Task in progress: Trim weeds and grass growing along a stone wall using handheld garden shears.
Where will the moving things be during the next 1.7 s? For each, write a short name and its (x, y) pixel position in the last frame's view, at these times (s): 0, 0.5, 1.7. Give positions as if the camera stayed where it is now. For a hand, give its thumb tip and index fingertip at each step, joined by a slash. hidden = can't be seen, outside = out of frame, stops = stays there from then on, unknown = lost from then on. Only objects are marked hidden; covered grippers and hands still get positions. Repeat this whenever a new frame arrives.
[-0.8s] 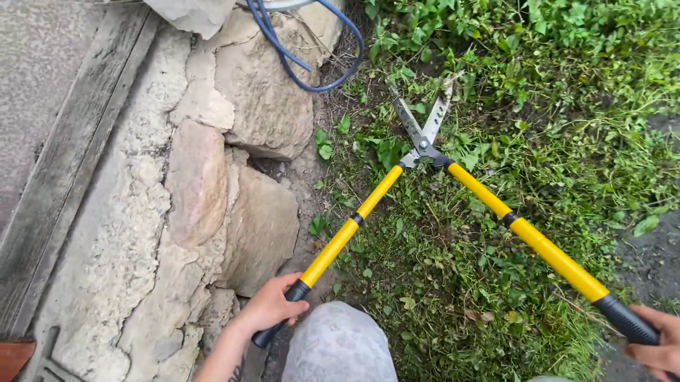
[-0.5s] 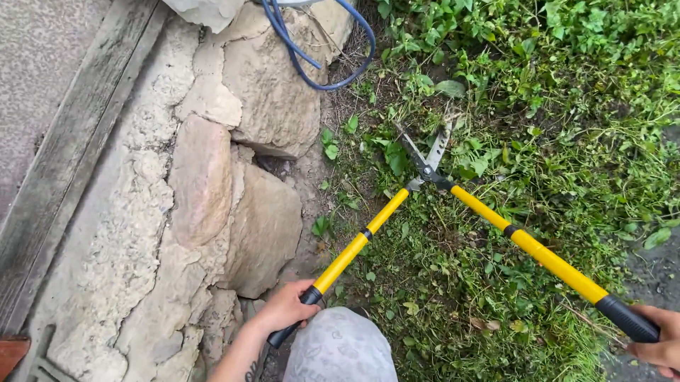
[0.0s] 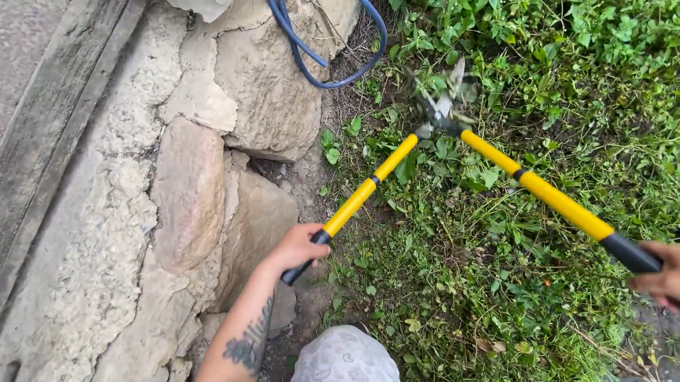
yellow-handled garden shears: (440, 124) (441, 92) (500, 95)
left hand: (330, 252)/(333, 237) (396, 232)/(389, 218) (391, 221)/(393, 207)
right hand: (625, 289)/(622, 255) (469, 255)/(476, 240) (571, 275)/(572, 259)

